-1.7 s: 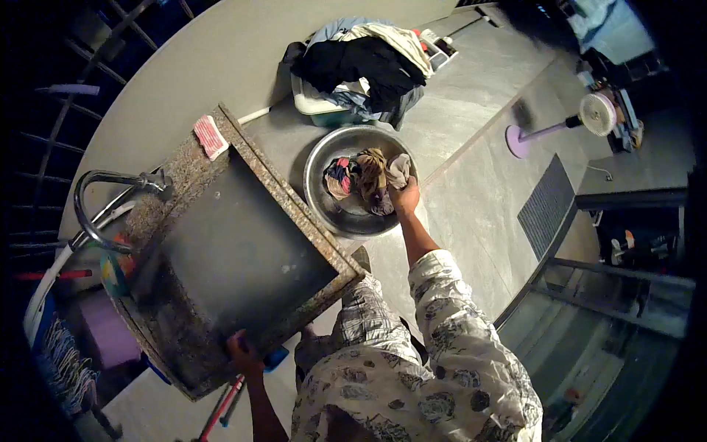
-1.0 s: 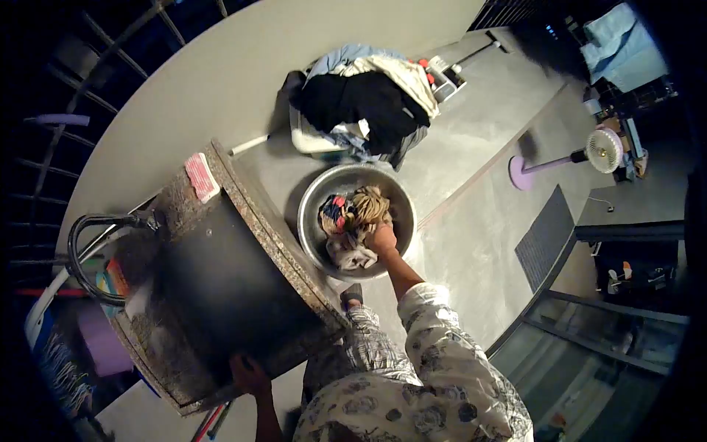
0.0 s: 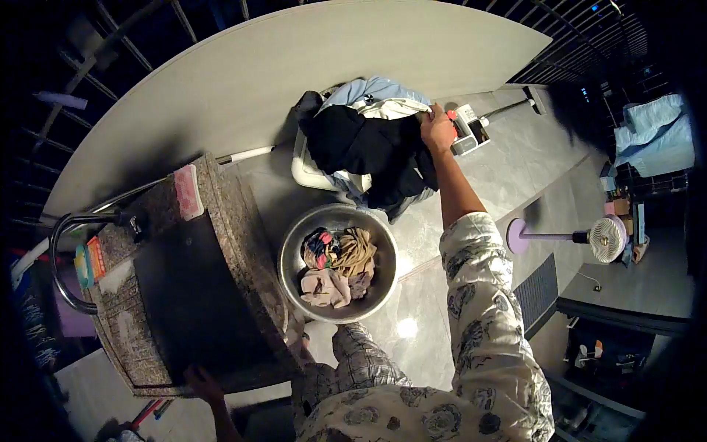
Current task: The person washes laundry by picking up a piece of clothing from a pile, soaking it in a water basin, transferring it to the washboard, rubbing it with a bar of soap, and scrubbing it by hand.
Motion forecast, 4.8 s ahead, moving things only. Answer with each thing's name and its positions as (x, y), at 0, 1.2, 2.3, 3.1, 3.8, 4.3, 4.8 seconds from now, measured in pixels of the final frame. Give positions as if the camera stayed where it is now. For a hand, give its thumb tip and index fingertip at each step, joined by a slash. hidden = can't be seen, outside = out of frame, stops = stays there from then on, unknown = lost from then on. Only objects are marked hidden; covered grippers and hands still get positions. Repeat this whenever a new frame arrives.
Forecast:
black trousers: (370, 149) (454, 157) (67, 357) (42, 334) (39, 330) hidden hidden
right hand: (423, 113)/(429, 107) (539, 88)/(525, 83) unknown

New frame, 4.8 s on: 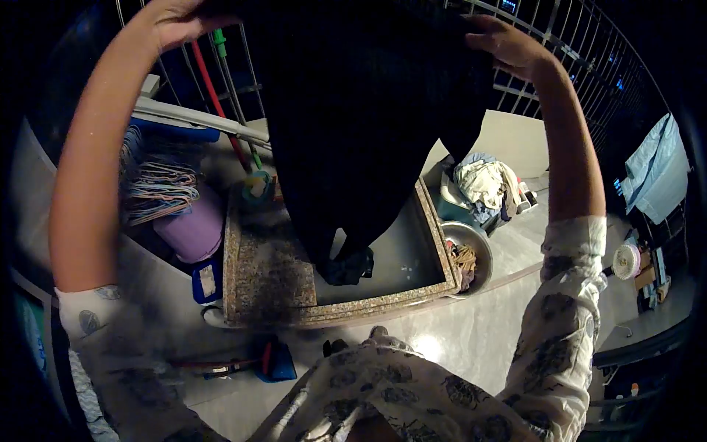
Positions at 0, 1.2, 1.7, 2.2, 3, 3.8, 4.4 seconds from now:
black trousers: (353, 122) (359, 241) (360, 262) (362, 278) (354, 251) (358, 271) (345, 255)
left hand: outside (349, 274)/(346, 247) (356, 285)/(354, 265) (348, 280)/(348, 274) (325, 263)/(329, 248) (347, 280)/(346, 268) (346, 266)/(342, 253)
right hand: (466, 40)/(458, 22) (376, 269)/(370, 256) (367, 280)/(363, 278) (364, 287)/(363, 287) (382, 247)/(387, 242) (365, 272)/(358, 265) (347, 257)/(344, 241)

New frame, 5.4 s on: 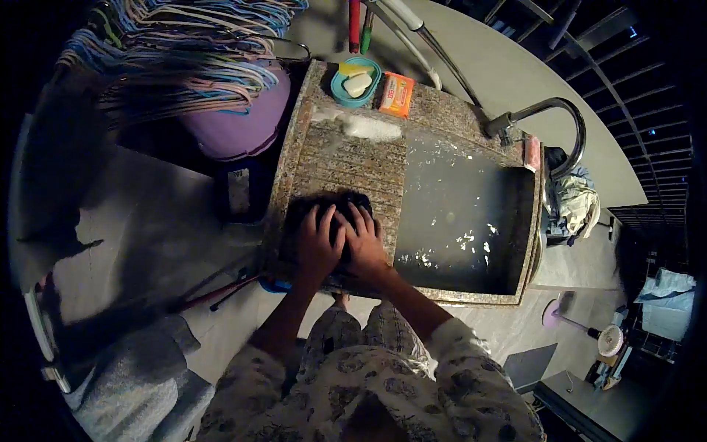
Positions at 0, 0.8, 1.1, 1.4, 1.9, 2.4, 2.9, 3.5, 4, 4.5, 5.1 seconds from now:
black trousers: (338, 217) (346, 198) (346, 188) (421, 219) (437, 229) (442, 244) (506, 246) (546, 258) (515, 258) (504, 262) (491, 251)
left hand: (340, 231)/(332, 210) (347, 208)/(342, 206) (346, 179)/(334, 182) (434, 216)/(418, 204) (432, 236)/(425, 219) (419, 235)/(421, 224) (463, 200)/(484, 187) (566, 191)/(546, 174) (477, 239)/(481, 200) (521, 240)/(511, 232) (515, 243)/(505, 230)
right hand: (345, 249)/(343, 211) (349, 241)/(353, 206) (347, 207)/(358, 179) (427, 232)/(437, 203) (444, 245)/(442, 225) (464, 259)/(464, 251) (558, 258)/(562, 254) (599, 264)/(606, 240) (558, 265)/(557, 249) (536, 251)/(536, 245) (479, 232)/(483, 224)

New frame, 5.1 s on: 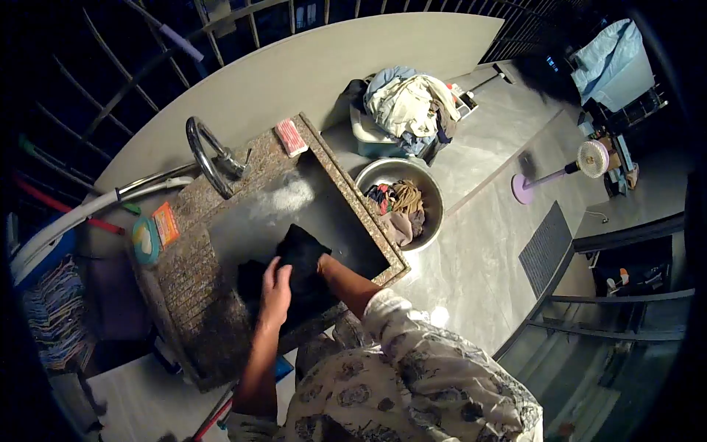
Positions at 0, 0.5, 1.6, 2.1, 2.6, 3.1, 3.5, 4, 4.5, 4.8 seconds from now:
black trousers: (296, 271) (282, 266) (279, 292) (271, 268) (288, 272) (265, 278) (273, 277) (296, 267) (263, 265) (285, 259)
left hand: (283, 260)/(277, 252) (292, 254)/(292, 254) (325, 300)/(326, 301) (312, 316)/(303, 293) (259, 248)/(260, 237) (204, 245)/(200, 243) (203, 222)/(214, 217) (279, 267)/(286, 256) (195, 237)/(203, 243) (237, 241)/(232, 234)
right hand: (281, 262)/(288, 247) (289, 247)/(282, 243) (286, 279)/(279, 267) (273, 270)/(265, 253) (271, 262)/(263, 239) (272, 260)/(264, 233) (268, 263)/(261, 234) (267, 257)/(262, 226) (279, 247)/(275, 213) (266, 251)/(264, 217)

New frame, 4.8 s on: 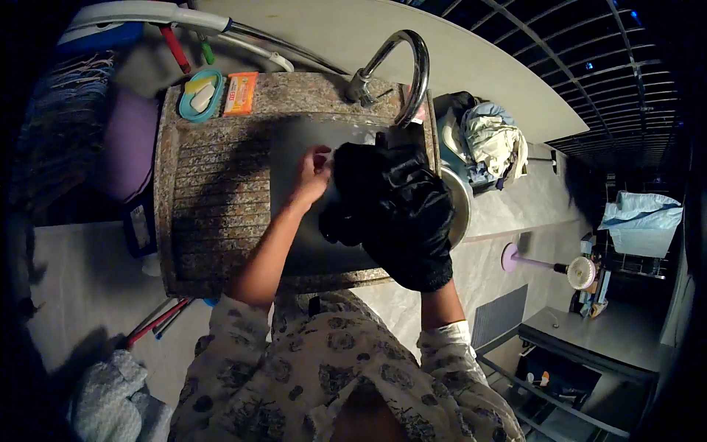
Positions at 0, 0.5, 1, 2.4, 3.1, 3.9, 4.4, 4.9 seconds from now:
black trousers: (394, 210) (391, 224) (397, 224) (366, 199) (353, 186) (329, 194) (344, 205) (356, 217)
left hand: (330, 160)/(329, 151) (357, 205)/(357, 191) (323, 184)/(328, 168) (403, 248)/(388, 252) (379, 197)/(369, 196) (364, 202)/(356, 200) (356, 206)/(347, 195) (343, 211)/(330, 207)
right hand: (411, 198)/(419, 167) (392, 200)/(402, 166) (432, 216)/(440, 186) (358, 203)/(363, 175) (344, 199)/(346, 172) (329, 208)/(330, 183) (332, 207)/(332, 182) (342, 202)/(342, 178)

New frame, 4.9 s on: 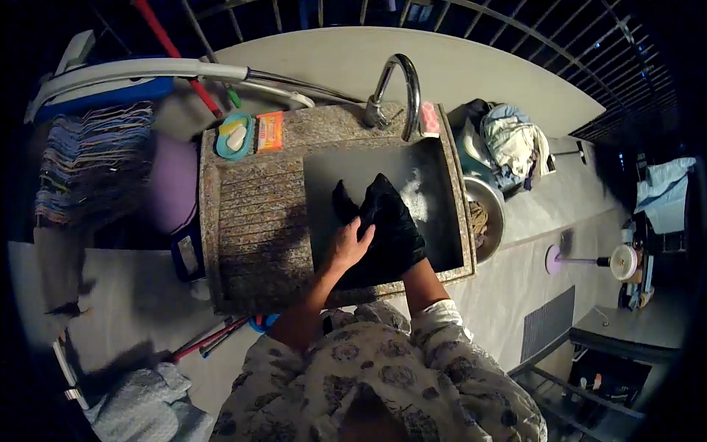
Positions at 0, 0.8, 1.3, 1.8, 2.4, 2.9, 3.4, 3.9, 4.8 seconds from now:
black trousers: (384, 230) (383, 235) (384, 228) (380, 226) (388, 235) (371, 222) (379, 227) (385, 227) (385, 226)
left hand: (371, 226)/(360, 224) (347, 198)/(343, 191) (391, 232)/(384, 232) (413, 266)/(403, 266) (387, 214)/(378, 213) (413, 238)/(403, 241) (360, 213)/(357, 211) (372, 256)/(364, 250) (380, 223)/(370, 207)
right hand: (369, 217)/(367, 196) (388, 219)/(386, 199) (362, 223)/(359, 201) (363, 221)/(360, 199) (367, 222)/(364, 200) (362, 220)/(359, 198) (357, 212)/(352, 189) (361, 212)/(356, 195) (359, 215)/(355, 204)

